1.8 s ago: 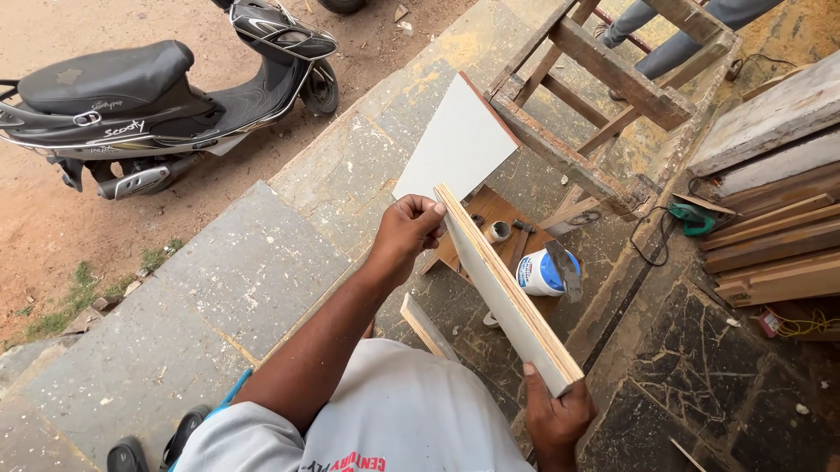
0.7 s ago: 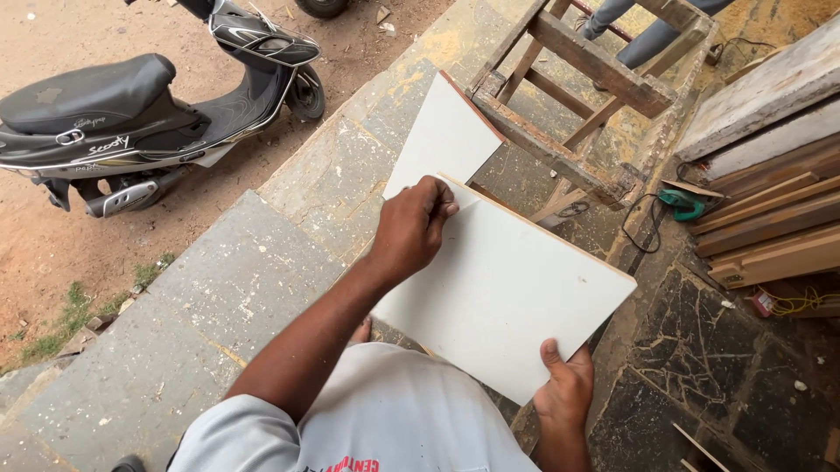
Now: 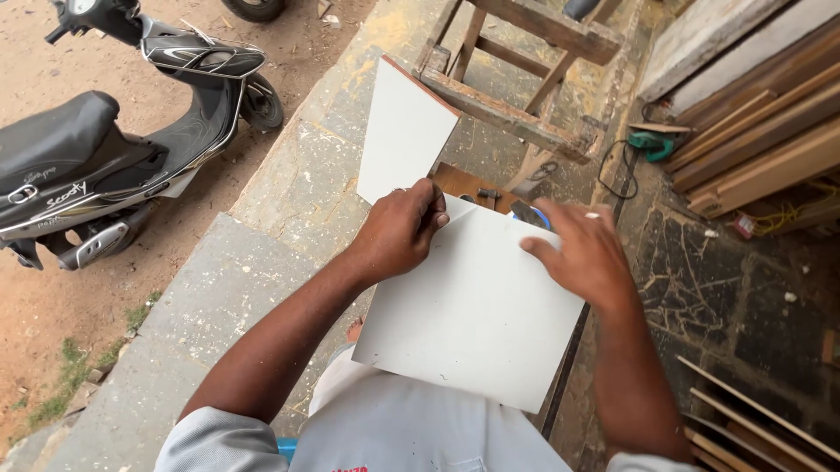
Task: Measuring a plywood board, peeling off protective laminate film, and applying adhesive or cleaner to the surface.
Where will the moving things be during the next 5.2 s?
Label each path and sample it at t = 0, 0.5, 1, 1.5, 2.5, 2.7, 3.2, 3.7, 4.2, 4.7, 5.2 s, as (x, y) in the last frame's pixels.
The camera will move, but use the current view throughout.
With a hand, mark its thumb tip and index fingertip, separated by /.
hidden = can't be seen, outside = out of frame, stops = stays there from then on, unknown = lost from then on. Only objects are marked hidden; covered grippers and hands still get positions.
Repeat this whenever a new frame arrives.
square white-laminated plywood board: (470, 302) (459, 305) (458, 304) (453, 301) (455, 293) (452, 294) (444, 294) (440, 281) (427, 281) (429, 282) (435, 280)
clear protective plastic film: (455, 214) (454, 218) (455, 249) (441, 264) (487, 232) (493, 237) (482, 257) (498, 219) (492, 233) (501, 269) (493, 266)
left hand: (442, 219)/(434, 210) (432, 225)/(438, 226) (433, 275)/(434, 273) (426, 299)/(429, 296) (471, 244)/(483, 240) (475, 258)/(486, 251) (465, 282)/(460, 276) (490, 237)/(481, 226) (492, 238)/(493, 230) (488, 296)/(495, 290) (505, 285)/(499, 256)
right hand: (526, 239)/(557, 191) (491, 245)/(511, 223) (486, 247)/(499, 234) (488, 243)/(499, 224) (535, 258)/(546, 233) (532, 257)/(545, 236) (518, 253)/(529, 229) (508, 252)/(556, 196) (502, 255)/(550, 201) (498, 257)/(558, 206) (542, 227)/(527, 205)

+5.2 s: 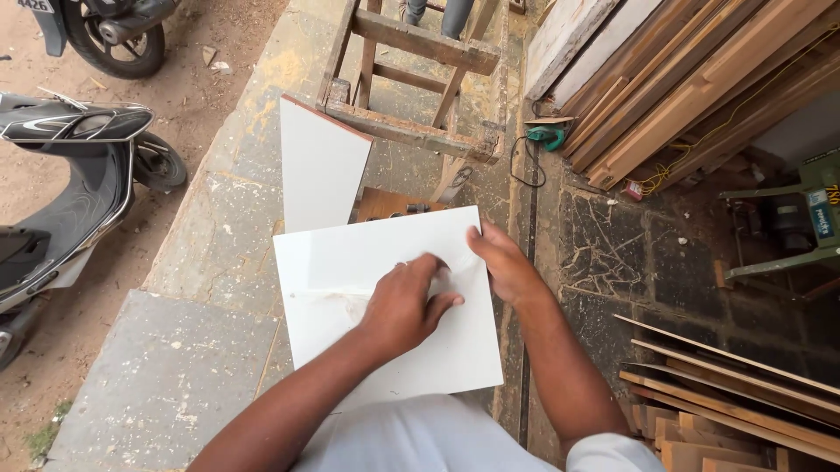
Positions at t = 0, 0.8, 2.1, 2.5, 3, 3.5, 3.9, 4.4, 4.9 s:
square white-laminated plywood board: (388, 308) (388, 308) (409, 301) (408, 306) (418, 304) (414, 297) (429, 287) (434, 299) (435, 287)
clear protective plastic film: (440, 282) (359, 314) (417, 338) (423, 347) (426, 365) (402, 369) (413, 368) (431, 369) (414, 366)
left hand: (455, 297)/(443, 272) (432, 340)/(452, 335) (341, 305)/(358, 270) (363, 308)/(378, 299) (368, 362)/(380, 341) (349, 441)/(356, 425) (367, 365)/(380, 335) (378, 356)/(404, 333) (326, 397)/(364, 366)
right hand: (474, 235)/(457, 218) (456, 233)/(445, 228) (481, 242)/(477, 224) (463, 239)/(492, 186) (395, 242)/(421, 229) (397, 225)/(422, 217) (400, 222)/(424, 208) (412, 228)/(436, 225) (446, 213)/(477, 224)

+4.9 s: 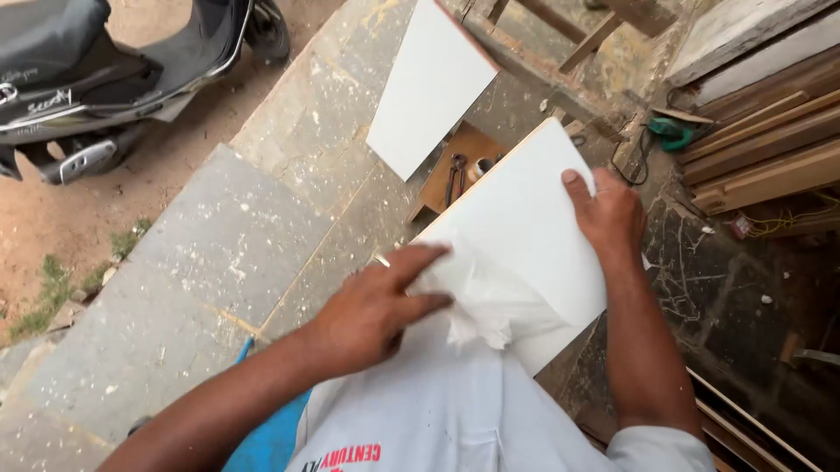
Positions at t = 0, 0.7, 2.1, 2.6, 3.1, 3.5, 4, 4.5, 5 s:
square white-laminated plywood board: (518, 243) (531, 257) (534, 246) (541, 244) (545, 249) (543, 251) (548, 250) (595, 220) (535, 257)
clear protective plastic film: (492, 311) (503, 311) (497, 299) (501, 305) (505, 296) (499, 302) (510, 293) (552, 247) (496, 264)
left hand: (397, 304)/(444, 291) (450, 263)/(461, 251) (427, 270)/(434, 254) (422, 325)/(431, 314) (421, 258)/(439, 242) (426, 295)/(451, 283) (445, 264)/(461, 251) (508, 204)/(525, 192) (484, 203)/(508, 195)
right hand: (566, 171)/(590, 195) (561, 186)/(583, 205) (559, 182)/(586, 202) (574, 184)/(597, 212) (589, 189)/(610, 216) (595, 194)/(613, 225) (606, 194)/(624, 221) (683, 178)/(665, 184) (607, 254)/(599, 246)

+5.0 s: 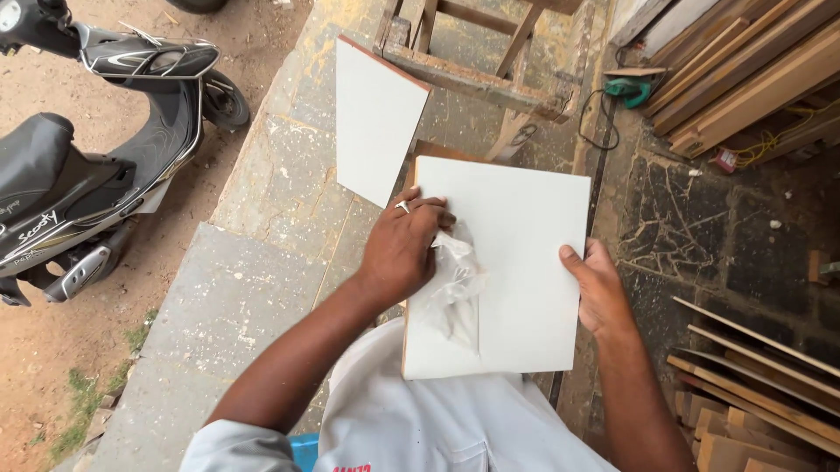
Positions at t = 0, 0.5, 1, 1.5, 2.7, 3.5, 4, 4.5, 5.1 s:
square white-laminated plywood board: (496, 267) (509, 274) (499, 268) (502, 259) (499, 266) (496, 263) (504, 261) (515, 266) (514, 267)
clear protective plastic film: (453, 288) (488, 302) (459, 331) (392, 352) (428, 308) (360, 341) (422, 310) stops
left hand: (426, 233)/(444, 221) (470, 281)/(482, 277) (428, 351)/(438, 337) (333, 375)/(340, 355) (437, 364)/(421, 358) (309, 365)/(290, 379) (451, 320)/(393, 296) (437, 304)/(396, 301) (424, 298)/(407, 291)
right hand: (567, 243)/(562, 236) (556, 203)/(592, 149) (499, 195)/(523, 187) (516, 184)/(541, 189) (503, 195)/(531, 193) (515, 191)/(537, 186) (517, 192)/(561, 194) (534, 197)/(575, 205) (529, 197)/(573, 202)

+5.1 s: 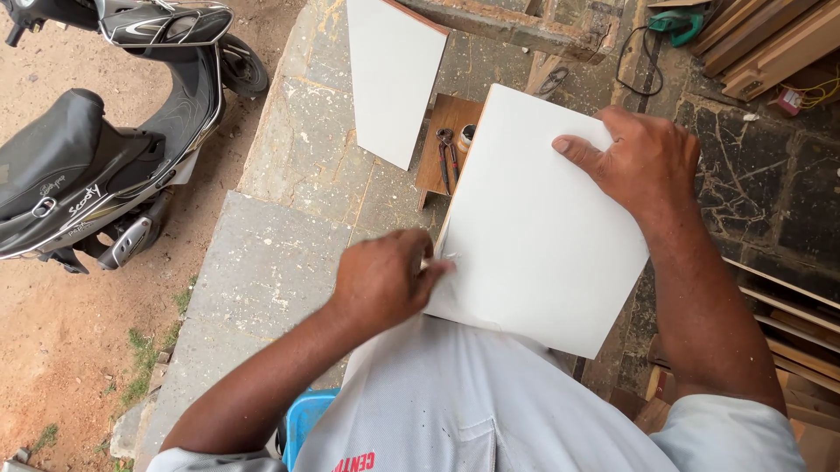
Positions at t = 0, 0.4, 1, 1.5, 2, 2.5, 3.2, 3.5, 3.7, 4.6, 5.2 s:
square white-laminated plywood board: (538, 226) (532, 223) (536, 221) (532, 216) (541, 216) (545, 181) (569, 159) (563, 168) (558, 162) (572, 168) (643, 186)
clear protective plastic film: (440, 265) (392, 180) (372, 217) (362, 241) (352, 263) (329, 270) (287, 283) (296, 269) (301, 259) (322, 225) (374, 300)
left hand: (441, 259)/(424, 253) (425, 247)/(427, 243) (395, 275)/(417, 268) (428, 310)/(424, 269) (424, 298)/(424, 288) (405, 266)/(418, 257) (251, 287)/(238, 281) (319, 220)/(305, 200) (387, 197)/(380, 184) (315, 168)/(321, 181) (387, 304)/(393, 289)
right hand: (556, 148)/(605, 153) (550, 149)/(595, 142) (558, 145)/(606, 149) (561, 140)/(609, 153) (577, 142)/(623, 152) (622, 107)/(651, 142) (680, 112)/(671, 158) (676, 114)/(660, 157) (676, 110)/(669, 153) (689, 122)/(682, 163) (747, 167)/(736, 193)

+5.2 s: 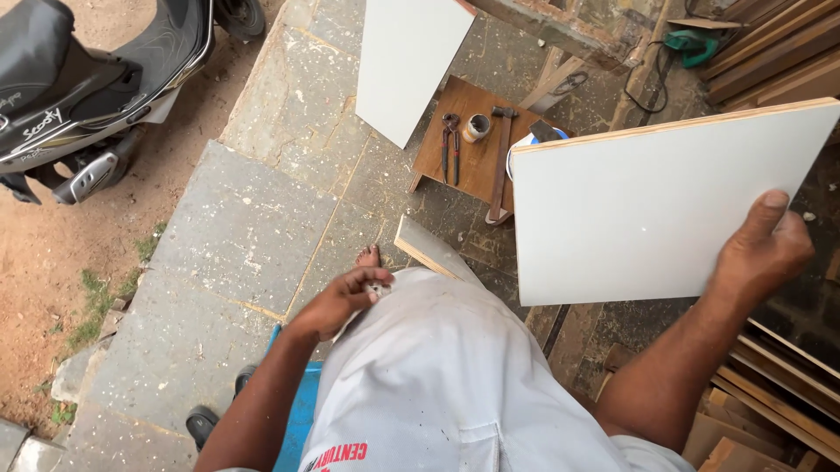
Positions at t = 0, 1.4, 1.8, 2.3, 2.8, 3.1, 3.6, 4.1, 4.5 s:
square white-laminated plywood board: (656, 210) (645, 207) (643, 220) (654, 223) (675, 224) (642, 205) (553, 175) (538, 201) (521, 186)
clear protective plastic film: (371, 291) (186, 157) (348, 287) (349, 294) (238, 242) (212, 210) hidden hidden hidden
small laminated plywood panel: (433, 252) (433, 252) (433, 252) (433, 252) (433, 252) (433, 252) (433, 252) (474, 237) (430, 206)
left hand: (379, 293)/(386, 276) (174, 161)/(184, 122) (347, 269)/(344, 257) (285, 217)/(261, 196) (318, 237)/(267, 208) (438, 182)/(474, 221) (463, 190)/(465, 141) (431, 213)/(426, 203) (434, 210)/(434, 194)
right hand: (769, 209)/(746, 231) (769, 206)/(746, 230) (769, 223)/(740, 247) (784, 230)/(755, 260) (814, 242)/(774, 257) (777, 228)/(752, 222) (626, 229)/(616, 211) (592, 237)/(584, 232) (573, 223)/(564, 216)

